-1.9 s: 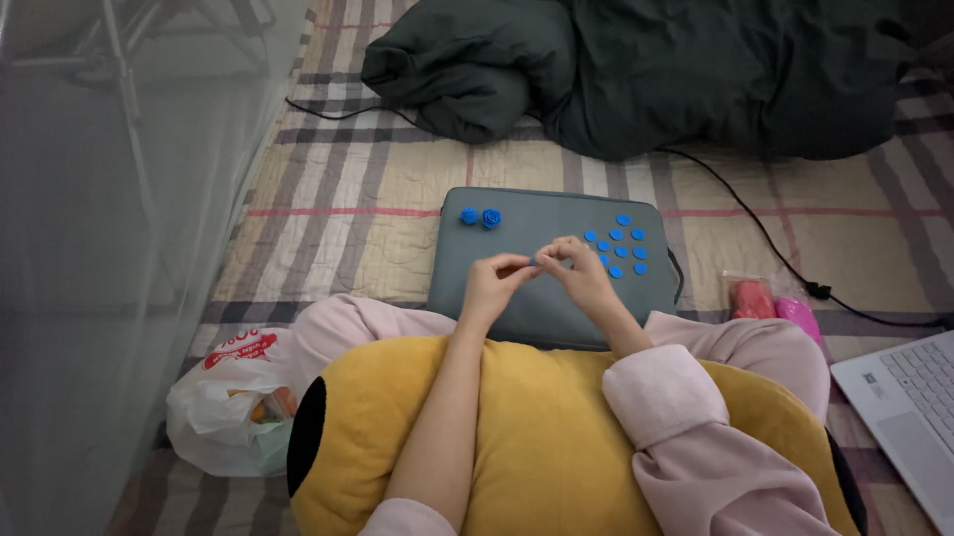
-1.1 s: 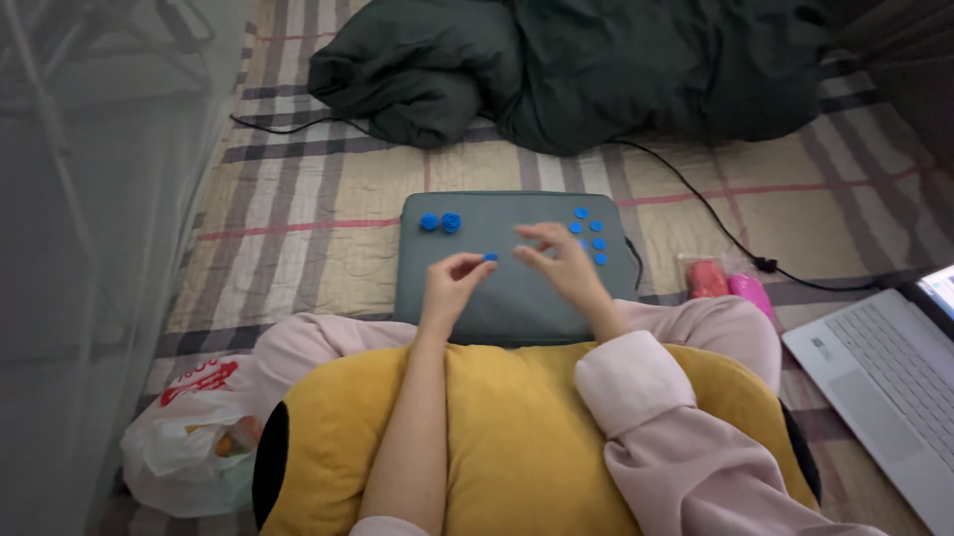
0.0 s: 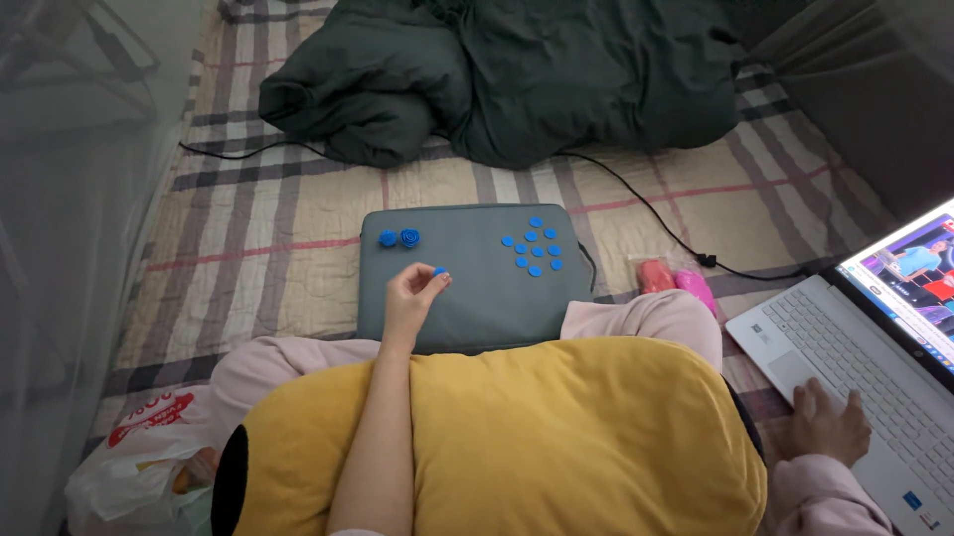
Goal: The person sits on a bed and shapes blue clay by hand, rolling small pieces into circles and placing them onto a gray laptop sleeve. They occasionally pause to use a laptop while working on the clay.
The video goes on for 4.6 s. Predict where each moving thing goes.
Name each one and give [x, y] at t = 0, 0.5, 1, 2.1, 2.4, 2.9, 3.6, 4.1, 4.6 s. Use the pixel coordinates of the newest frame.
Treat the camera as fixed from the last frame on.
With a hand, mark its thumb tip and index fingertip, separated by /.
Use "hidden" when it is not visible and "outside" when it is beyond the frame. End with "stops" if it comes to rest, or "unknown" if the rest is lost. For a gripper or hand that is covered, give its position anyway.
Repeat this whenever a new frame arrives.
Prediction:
small blue clay disc: [440, 271] [439, 271] [439, 272] [440, 272] [441, 272] [469, 286] [474, 284] [474, 286] [468, 280]
left hand: [443, 277]/[443, 281] [444, 278]/[444, 278] [442, 280]/[442, 280] [445, 280]/[444, 282] [446, 278]/[444, 282] [476, 295]/[469, 290] [482, 298]/[476, 289] [482, 300]/[476, 289] [473, 293]/[469, 284]
right hand: [800, 388]/[814, 380] [801, 391]/[808, 397] [802, 388]/[808, 394] [809, 389]/[818, 396] [816, 382]/[821, 392] [545, 253]/[531, 233] [481, 284]/[479, 278] [477, 285]/[477, 283] [473, 281]/[472, 277]

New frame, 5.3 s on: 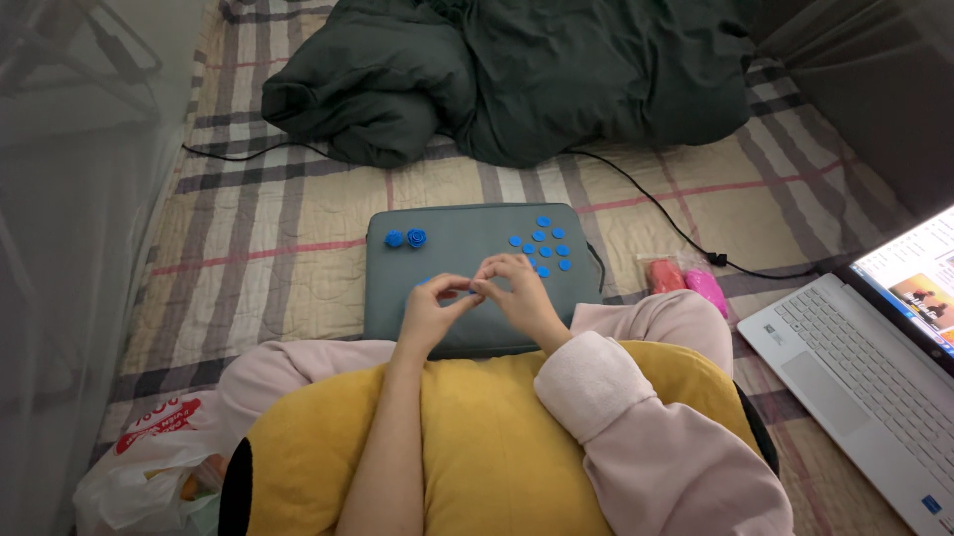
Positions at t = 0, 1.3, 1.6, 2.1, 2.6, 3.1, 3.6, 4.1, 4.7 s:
large blue clay lump: [422, 291] [422, 291] [430, 300] [460, 301] [452, 306] [461, 304] [421, 297] [416, 302] [424, 307]
small blue clay disc: [474, 290] [542, 276] [531, 286] hidden hidden hidden hidden hidden hidden
left hand: [482, 300]/[474, 286] [454, 290]/[437, 268] [451, 312]/[427, 284] [460, 310]/[462, 281] [468, 294]/[466, 285] [463, 281]/[470, 291] [437, 299]/[414, 288] [428, 311]/[412, 295] [431, 320]/[419, 293]
right hand: [475, 281]/[475, 287] [547, 269]/[554, 269] [539, 286]/[546, 283] [483, 296]/[480, 269] [472, 291]/[470, 280] [480, 274]/[475, 285] [515, 256]/[511, 258] [492, 267]/[495, 273] [486, 284]/[487, 274]

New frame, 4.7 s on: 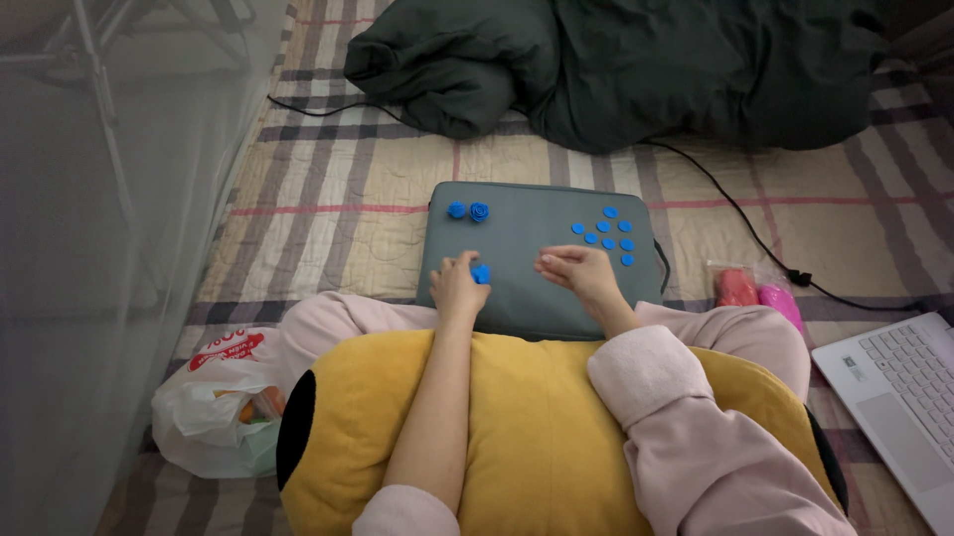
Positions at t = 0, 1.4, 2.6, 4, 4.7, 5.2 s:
large blue clay lump: [479, 275] hidden hidden [455, 280] stops
small blue clay disc: hidden [482, 279] [484, 289] [528, 260] stops
left hand: [483, 289]/[474, 262] [453, 232]/[477, 229] [430, 234]/[482, 223] [525, 269]/[522, 261] stops
right hand: [545, 260]/[545, 251] [488, 287]/[493, 271] [487, 297]/[489, 286] [532, 261]/[532, 250] [529, 265]/[530, 260] [533, 261]/[530, 251]

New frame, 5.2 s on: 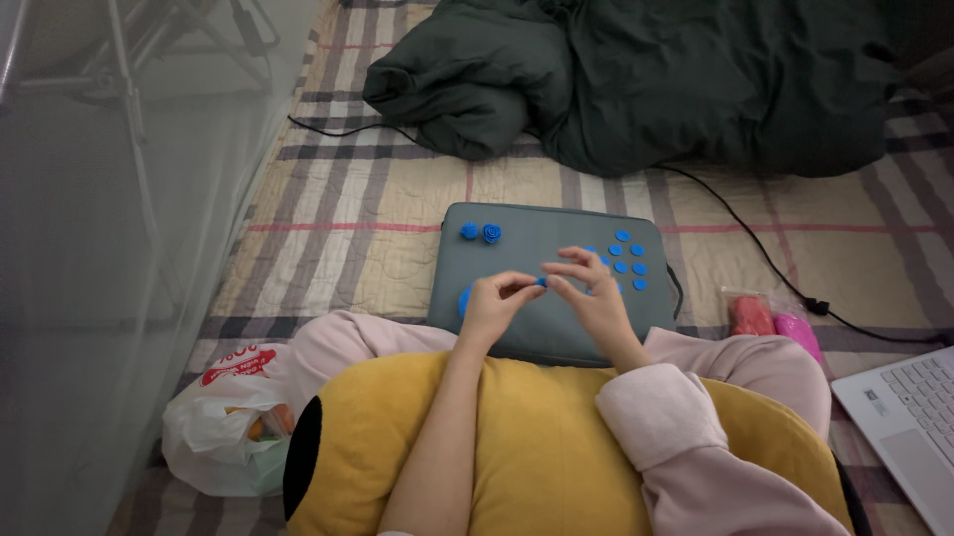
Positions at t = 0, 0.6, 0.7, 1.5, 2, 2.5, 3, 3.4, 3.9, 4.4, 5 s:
large blue clay lump: [465, 301] [465, 301] [465, 301] [465, 301] [465, 301] [465, 301] [476, 292] [483, 287] [528, 296] [522, 293] [517, 288]
small blue clay disc: [541, 281] [536, 289] [539, 288] [540, 283] [541, 281] [536, 283] [618, 287] [615, 306] stops
left hand: [541, 291]/[537, 284] [540, 297]/[536, 289] [542, 298]/[539, 287] [542, 294]/[540, 287] [543, 292]/[540, 286] [546, 291]/[540, 285] [528, 284]/[516, 265] [500, 296]/[481, 273] [533, 298]/[531, 274] [542, 293]/[533, 277] [523, 275]/[518, 275]
right hand: [545, 281]/[543, 271] [542, 291]/[542, 286] [542, 289]/[543, 287] [546, 277]/[540, 273] [549, 274]/[542, 281] [546, 276]/[543, 280] [630, 283]/[642, 283] [624, 304]/[648, 297] [551, 296]/[548, 267] [550, 287]/[547, 282] [595, 252]/[591, 249]

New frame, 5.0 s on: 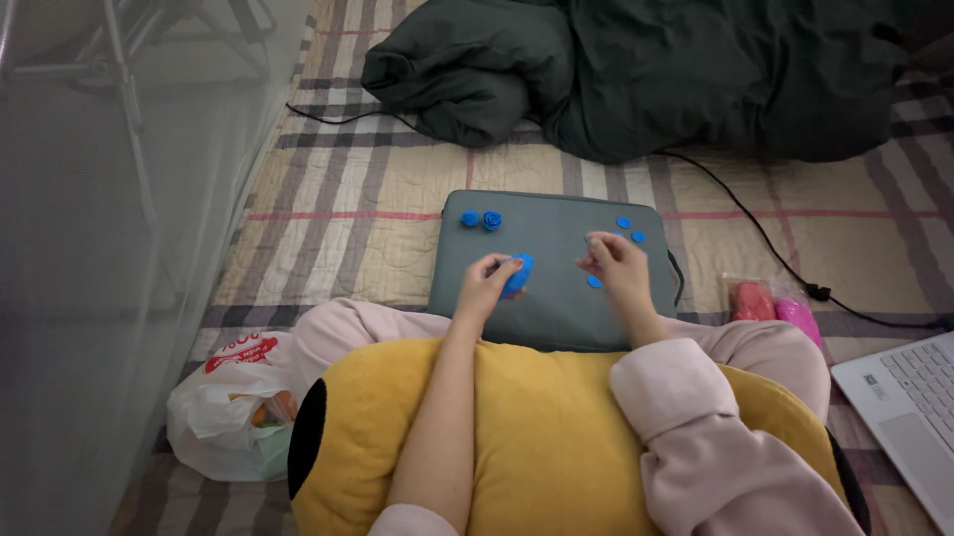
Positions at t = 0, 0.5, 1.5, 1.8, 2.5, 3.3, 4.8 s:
large blue clay lump: [516, 275] [493, 268] [481, 275] [483, 282] hidden hidden hidden
small blue clay disc: hidden hidden hidden hidden hidden [493, 295] [538, 261]
left hand: [522, 263]/[517, 264] [512, 265]/[496, 263] [489, 287]/[478, 268] [488, 294]/[481, 273] [446, 242]/[487, 236] [434, 252]/[483, 230] [534, 268]/[532, 257]
right hand: [593, 241]/[589, 237] [563, 258]/[558, 258] [555, 261]/[558, 276] [558, 264]/[554, 268] [488, 308]/[492, 294] [491, 299]/[509, 298] [544, 265]/[545, 258]

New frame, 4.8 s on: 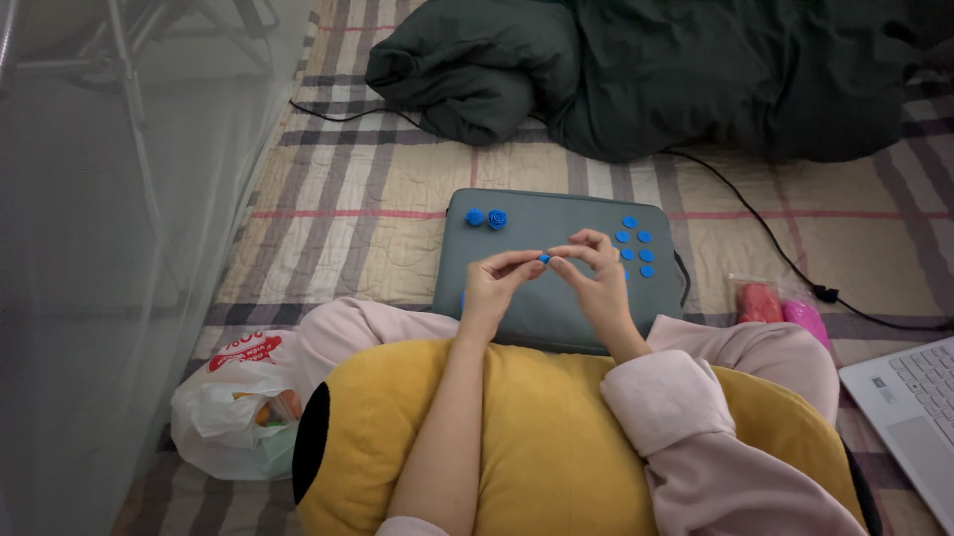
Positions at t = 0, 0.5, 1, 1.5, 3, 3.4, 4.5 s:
left hand: [540, 265]/[538, 254] [545, 270]/[541, 261] [550, 278]/[545, 265] [545, 278]/[544, 271] [556, 282]/[550, 270] [550, 285]/[546, 274] [551, 282]/[545, 276]

